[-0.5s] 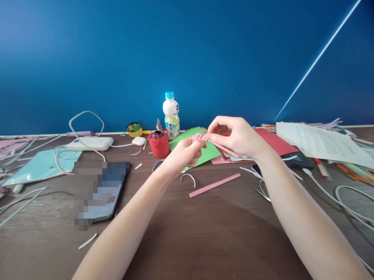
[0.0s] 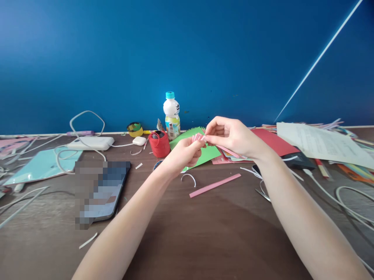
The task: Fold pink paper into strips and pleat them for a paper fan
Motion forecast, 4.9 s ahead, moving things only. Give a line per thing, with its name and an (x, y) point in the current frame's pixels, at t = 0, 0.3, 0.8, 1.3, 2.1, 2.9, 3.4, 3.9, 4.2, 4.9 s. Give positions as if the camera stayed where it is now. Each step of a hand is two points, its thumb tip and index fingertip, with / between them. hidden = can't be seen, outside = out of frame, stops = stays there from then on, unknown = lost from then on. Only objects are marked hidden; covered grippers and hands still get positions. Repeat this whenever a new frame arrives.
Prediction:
pleated pink paper fan: (199, 139) (199, 146) (199, 142) (183, 140) (180, 141) (178, 141) (177, 141) (180, 142) stops
left hand: (207, 139)/(202, 147) (207, 143)/(208, 148) (201, 137)/(207, 138) (181, 136)/(183, 132) (179, 136)/(180, 137) (181, 138)/(185, 137) (177, 135)/(189, 130) (181, 137)/(191, 133) (178, 136)/(187, 131) (184, 140)/(192, 136)
right hand: (204, 140)/(207, 136) (207, 136)/(203, 131) (207, 128)/(207, 128) (197, 138)/(194, 142) (193, 143)/(188, 150) (195, 146)/(187, 146) (189, 147)/(182, 141) (194, 146)/(185, 145) (189, 148)/(180, 142) (191, 150)/(188, 147)

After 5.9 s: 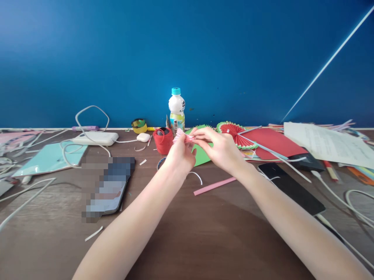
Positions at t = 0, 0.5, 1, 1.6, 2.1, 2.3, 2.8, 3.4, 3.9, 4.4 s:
pleated pink paper fan: (182, 137) (182, 137) (185, 136) (200, 137) (200, 136) (203, 138) (203, 139) (203, 140) (199, 136) (198, 128)
white tape backing strip: hidden hidden (193, 137) (247, 97) (241, 169) stops
left hand: (184, 133)/(189, 129) (182, 134)/(191, 129) (186, 132)/(194, 127) (203, 136)/(209, 137) (203, 137)/(206, 135) (206, 139)/(209, 139) (207, 140)/(211, 141) (210, 140)/(210, 143) (203, 137)/(208, 135) (197, 127)/(205, 131)
right hand: (195, 140)/(192, 140) (196, 142)/(190, 141) (202, 137)/(198, 140) (259, 96)/(254, 98) (224, 133)/(226, 131) (219, 126)/(215, 127) (215, 129)/(215, 133) (214, 133)/(213, 138) (218, 131)/(211, 125) (207, 135)/(206, 137)

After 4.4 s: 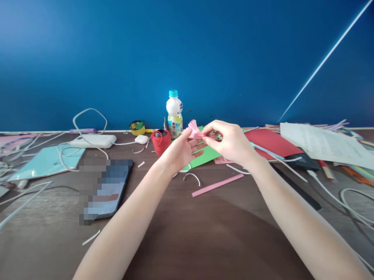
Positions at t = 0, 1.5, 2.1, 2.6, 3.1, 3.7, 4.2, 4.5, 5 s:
pleated pink paper fan: (195, 131) (208, 145) (202, 130) (203, 132) (203, 132) (203, 134) (193, 132) (189, 132) (192, 130)
white tape backing strip: hidden hidden hidden hidden hidden hidden (210, 148) (224, 162) (232, 165)
left hand: (194, 129)/(202, 133) (205, 148)/(204, 155) (205, 138)/(203, 142) (209, 140)/(205, 143) (209, 140)/(205, 143) (210, 139)/(205, 145) (195, 128)/(196, 140) (189, 130)/(188, 137) (189, 125)/(191, 137)
right hand: (204, 137)/(203, 139) (213, 144)/(214, 144) (207, 135)/(210, 119) (209, 127)/(211, 127) (211, 126)/(211, 126) (211, 125)/(212, 130) (209, 145)/(212, 147) (229, 152)/(233, 154) (220, 134)/(222, 142)

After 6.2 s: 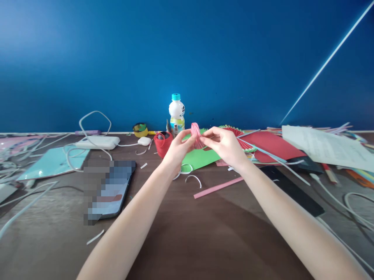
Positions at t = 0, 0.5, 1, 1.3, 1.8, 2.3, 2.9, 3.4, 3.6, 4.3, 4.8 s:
pleated pink paper fan: (196, 135) (197, 136) (183, 133) (184, 133) (189, 135) (198, 139) (199, 139) (199, 140) (199, 139) (200, 138) (200, 136)
folded pink paper strip: (219, 187) (219, 187) (219, 187) (212, 190) (221, 156) (221, 159) (220, 159) (215, 158) (213, 157) (210, 153) (205, 153)
left hand: (198, 133)/(198, 130) (199, 134)/(203, 131) (184, 125)/(188, 127) (186, 126)/(189, 125) (190, 131)/(194, 128) (199, 137)/(204, 132) (200, 137)/(204, 132) (201, 138)/(205, 131) (202, 138)/(206, 131) stops
right hand: (200, 138)/(202, 139) (200, 136)/(201, 138) (209, 193)/(207, 184) (205, 197)/(206, 192) (208, 135)/(204, 132) (204, 133)/(208, 134) (204, 135)/(208, 135) (203, 139)/(211, 136) (203, 138)/(211, 136) (202, 137)/(206, 136) (200, 135)/(207, 135)

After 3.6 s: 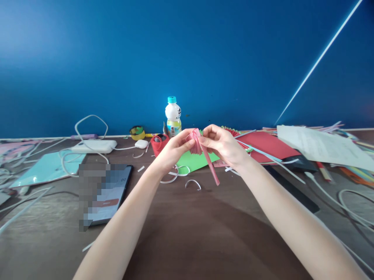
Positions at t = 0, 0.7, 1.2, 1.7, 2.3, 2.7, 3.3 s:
pleated pink paper fan: (195, 142) (195, 140) (195, 139) (199, 141) (200, 137) (196, 137) (190, 135)
folded pink paper strip: (208, 159) (205, 155) (200, 155) (197, 160) (199, 158) (198, 158) (180, 154)
folded pink paper strip: (220, 148) (220, 148) (220, 148) (220, 148) (220, 148) (219, 146) (218, 128)
left hand: (197, 140)/(202, 133) (199, 139)/(203, 132) (198, 138)/(202, 130) (207, 150)/(210, 141) (207, 145)/(210, 133) (204, 144)/(200, 127) (186, 133)/(193, 125)
right hand: (198, 140)/(206, 138) (197, 139)/(202, 138) (195, 138)/(203, 137) (202, 133)/(202, 135) (213, 124)/(204, 126) (220, 144)/(217, 144) (217, 130)/(217, 129)

